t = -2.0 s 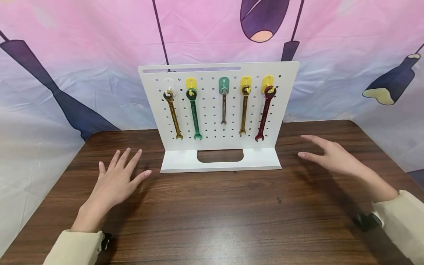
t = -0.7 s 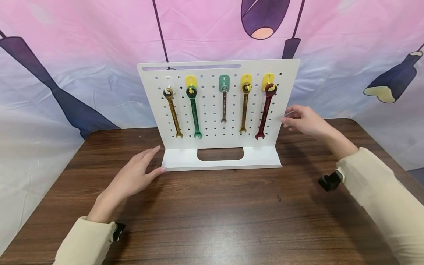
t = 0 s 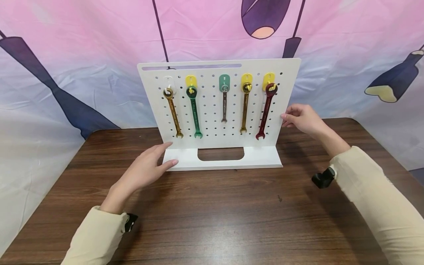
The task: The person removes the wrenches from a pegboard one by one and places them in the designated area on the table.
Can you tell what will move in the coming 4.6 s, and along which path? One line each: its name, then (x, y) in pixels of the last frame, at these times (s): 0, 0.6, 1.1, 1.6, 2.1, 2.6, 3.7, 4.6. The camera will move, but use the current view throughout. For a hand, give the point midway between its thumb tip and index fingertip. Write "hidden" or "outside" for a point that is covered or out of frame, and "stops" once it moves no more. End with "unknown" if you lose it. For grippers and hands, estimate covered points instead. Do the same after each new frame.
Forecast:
left hand: (168, 151) (188, 147) (201, 140) (213, 134) (227, 131) (237, 129) (255, 119) (263, 105)

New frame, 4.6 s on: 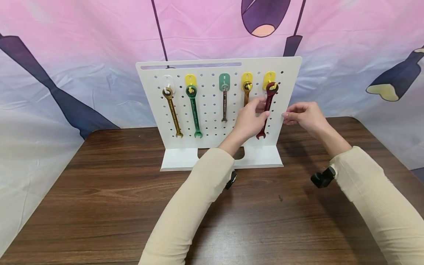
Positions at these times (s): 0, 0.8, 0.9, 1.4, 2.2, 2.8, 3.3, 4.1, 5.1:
red wrench: (267, 111) (268, 118) (269, 119) (274, 122) (278, 122) (273, 135) (248, 155) (233, 191) (228, 202)
left hand: (263, 105) (265, 106) (266, 106) (269, 108) (273, 105) (269, 119) (239, 137) (225, 169) (219, 182)

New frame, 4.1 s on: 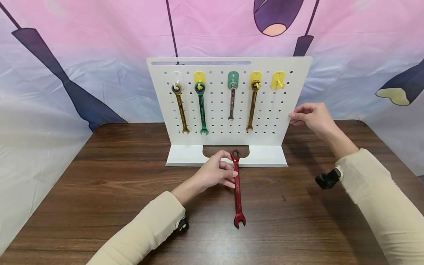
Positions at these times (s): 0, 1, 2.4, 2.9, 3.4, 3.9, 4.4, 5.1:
red wrench: (237, 188) (232, 199) (233, 203) stops
left hand: (230, 167) (223, 180) (221, 167) (221, 153) (226, 138) (239, 123) (245, 112) (248, 107)

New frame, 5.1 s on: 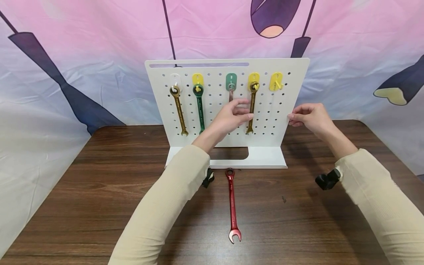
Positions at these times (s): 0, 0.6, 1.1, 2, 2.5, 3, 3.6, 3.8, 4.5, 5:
gold wrench: (252, 108) (253, 113) (255, 117) (258, 122) (260, 119) (259, 120) (259, 122) (255, 127) (227, 146) (218, 163)
left hand: (247, 108) (249, 109) (250, 112) (254, 113) (255, 110) (255, 110) (254, 113) (251, 118) (222, 138) (211, 153)

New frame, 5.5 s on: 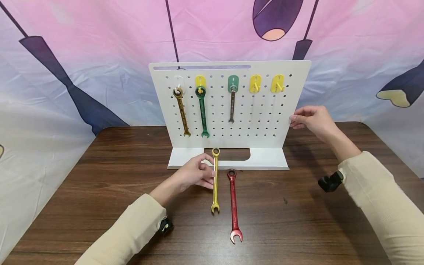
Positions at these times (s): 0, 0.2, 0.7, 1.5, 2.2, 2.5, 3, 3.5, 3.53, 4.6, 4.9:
gold wrench: (215, 181) (214, 184) (214, 193) (215, 200) stops
left hand: (210, 169) (209, 174) (209, 184) (209, 189) (209, 189) (209, 190) (207, 186) (206, 176) (206, 175) (213, 152) (213, 146)

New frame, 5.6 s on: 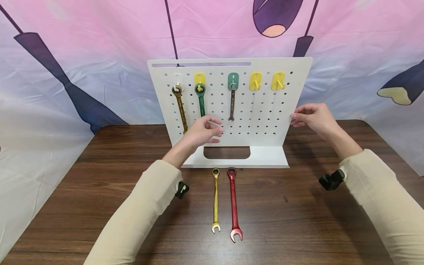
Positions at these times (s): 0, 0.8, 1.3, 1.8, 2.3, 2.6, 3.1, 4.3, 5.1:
small silver wrench: (233, 102) (233, 102) (233, 102) (233, 103) (235, 107) (235, 109) (235, 111) stops
left hand: (217, 127) (221, 112) (224, 105) (227, 103) (230, 105) (230, 107) stops

